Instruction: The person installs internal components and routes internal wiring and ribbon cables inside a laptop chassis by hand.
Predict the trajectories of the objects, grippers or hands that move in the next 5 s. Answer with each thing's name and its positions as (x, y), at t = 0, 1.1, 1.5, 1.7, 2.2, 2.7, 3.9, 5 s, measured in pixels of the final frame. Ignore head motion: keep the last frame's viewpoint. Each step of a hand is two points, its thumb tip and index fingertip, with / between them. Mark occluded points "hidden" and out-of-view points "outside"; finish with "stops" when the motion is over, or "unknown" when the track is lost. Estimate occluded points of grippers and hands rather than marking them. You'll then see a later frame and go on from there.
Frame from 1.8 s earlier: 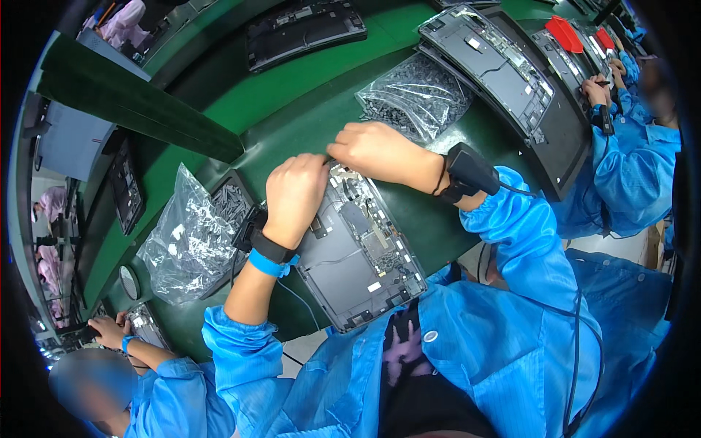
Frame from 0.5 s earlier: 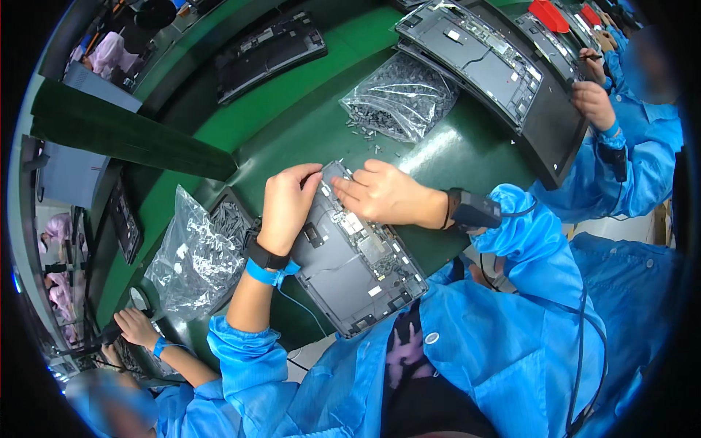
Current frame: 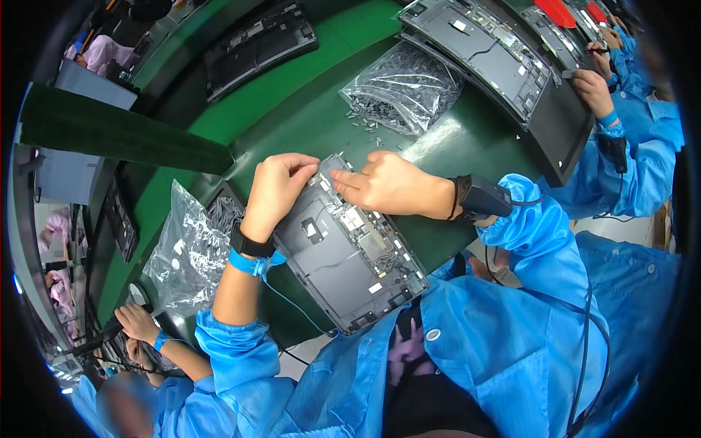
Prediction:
left hand: (312, 166)/(312, 161) (315, 170)/(314, 165) (313, 173)/(314, 163) (314, 190)/(313, 163) (346, 223)/(337, 191) (311, 202)/(306, 172) (312, 199)/(312, 182) (315, 169)/(314, 168)
right hand: (358, 193)/(345, 182) (355, 200)/(341, 186) (360, 197)/(347, 181) (359, 206)/(342, 181) (372, 190)/(349, 169) (340, 185)/(330, 151) (339, 188)/(327, 158) (341, 191)/(329, 151)

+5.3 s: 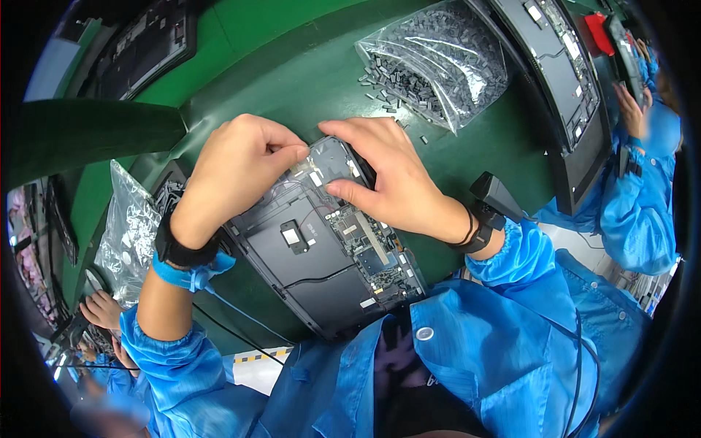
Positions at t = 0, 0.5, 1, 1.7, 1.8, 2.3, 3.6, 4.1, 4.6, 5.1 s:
open gray laptop chassis: (326, 241) (339, 239) (332, 264) (110, 229) (105, 225) (116, 124) (66, 216) stops
open gray laptop chassis: (142, 49) (142, 49) (142, 49) (135, 65) (128, 73) outside (323, 241) (337, 241) (333, 247) (338, 254)
left hand: (298, 153)/(295, 148) (286, 175)/(286, 141) (318, 297)/(296, 261) (108, 281)/(103, 265) (101, 263)/(99, 249) (93, 180)/(92, 175) (267, 304)/(259, 298) (304, 188)/(274, 159) (312, 192)/(297, 164) (301, 181)/(301, 160)
right hand: (337, 185)/(329, 127) (339, 183)/(336, 115) (399, 258)/(398, 193) (161, 47)/(189, 28) (159, 39)/(175, 30) outside (400, 138)/(402, 134) (403, 137)/(405, 130) (387, 159)/(385, 147) (368, 151)/(362, 141)

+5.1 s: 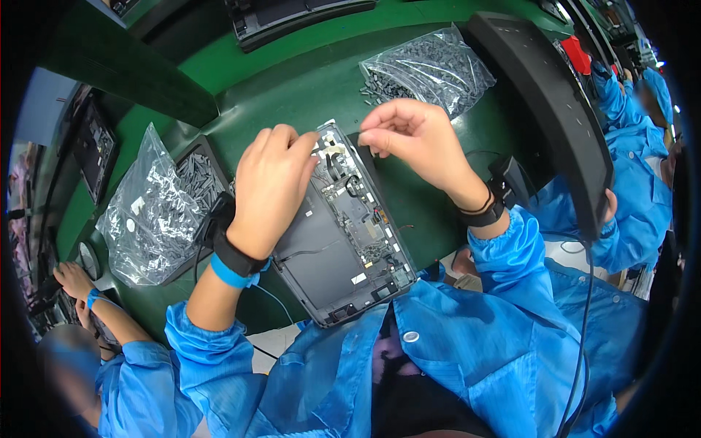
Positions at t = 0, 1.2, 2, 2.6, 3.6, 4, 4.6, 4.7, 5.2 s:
open gray laptop chassis: (334, 228) (318, 230) (313, 238) (313, 238) (331, 229) (331, 229) (333, 231) (333, 231) (326, 230)
left hand: (310, 159)/(313, 141) (197, 196)/(195, 191) (202, 182)/(198, 177) (278, 159)/(270, 133) (303, 143)/(301, 139) (305, 144)/(299, 146) (307, 146)/(301, 146) (305, 145)/(302, 141) (292, 142)/(293, 131)
right hand: (365, 132)/(361, 128) (346, 136)/(339, 122) (357, 130)/(347, 119) (298, 156)/(303, 144) (333, 134)/(331, 129) (333, 135)/(335, 129) (334, 137)/(335, 129) (337, 135)/(333, 125) (378, 221)/(361, 203)

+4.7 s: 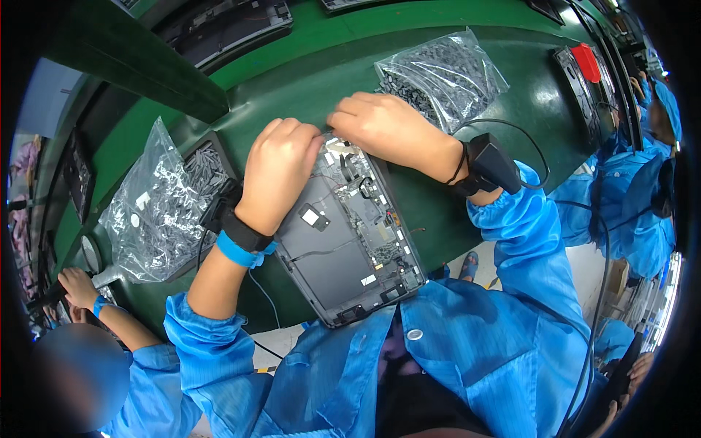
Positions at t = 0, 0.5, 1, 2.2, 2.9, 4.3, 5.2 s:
open gray laptop chassis: (345, 232) (337, 230) (337, 225) (343, 228) (341, 226) (332, 223) (333, 215)
small gray cover plate: hidden (299, 151) hidden (348, 139) (340, 139) (361, 144) (361, 144)
left hand: (317, 143)/(313, 138) (304, 139)/(305, 128) (336, 210)/(348, 184) (315, 141)/(315, 133) (311, 145)/(319, 132) (303, 267)/(298, 236) (277, 231)/(266, 198)
right hand: (350, 134)/(346, 124) (388, 221)/(372, 203) (388, 208)/(364, 194) (362, 168)/(348, 153) (366, 172)/(352, 155) (338, 147)/(334, 121) (343, 146)/(328, 133)

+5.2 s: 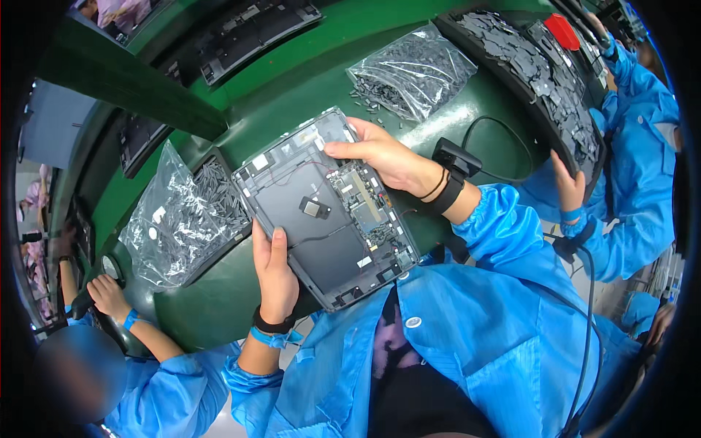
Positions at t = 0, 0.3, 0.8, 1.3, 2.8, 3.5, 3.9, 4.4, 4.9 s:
open gray laptop chassis: (326, 208) (323, 207) (323, 216) (323, 215) (340, 11) (296, 10) stops
open gray laptop chassis: (148, 126) (148, 126) (148, 126) (148, 126) (126, 149) (122, 157) (103, 185) (277, 243) (337, 225)
open gray laptop chassis: (257, 38) (257, 38) (257, 38) (257, 38) (257, 38) (257, 38) (185, 36) outside (388, 158)
small gray cover plate: (332, 128) (332, 128) (309, 136) (294, 140) hidden hidden hidden hidden hidden
left hand: (279, 228)/(269, 202) (276, 225)/(269, 197) (299, 145)/(280, 121) (297, 144)/(292, 151) (126, 161)/(136, 170) (121, 174)/(124, 178) (97, 233)/(95, 226) (228, 282)/(217, 248) (282, 224)/(268, 197)
right hand: (326, 145)/(314, 137) (330, 136)/(320, 131) (317, 151)/(305, 141) (371, 204)/(353, 186) outside/(381, 3) (277, 4)/(287, 3) (219, 59)/(236, 48) outside (458, 195)/(454, 160)

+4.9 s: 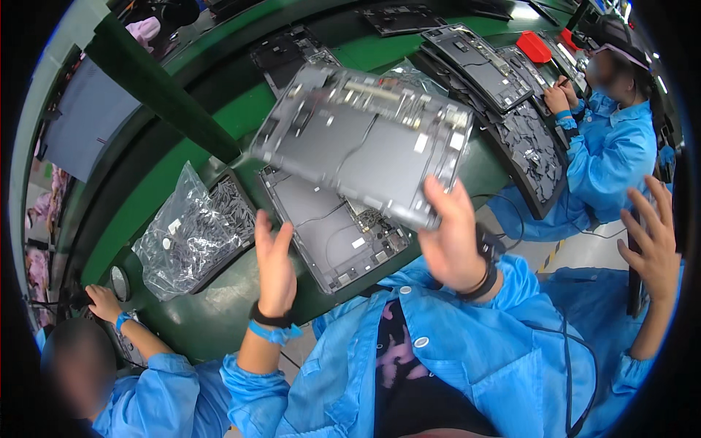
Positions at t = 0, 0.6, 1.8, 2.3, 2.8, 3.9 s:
open gray laptop chassis: (361, 142) (308, 223) (322, 203) (328, 202) (331, 210) (327, 191)
left hand: (286, 225)/(274, 208) (268, 239)/(261, 221) (287, 224)/(269, 209) (279, 218)/(264, 190) (322, 159)/(314, 129) (234, 217)/(232, 211)
right hand: (426, 177)/(422, 155) (398, 173)/(391, 150) (360, 195)/(359, 157) (370, 146)/(369, 143) (364, 146)/(365, 143) (355, 114)/(353, 110)

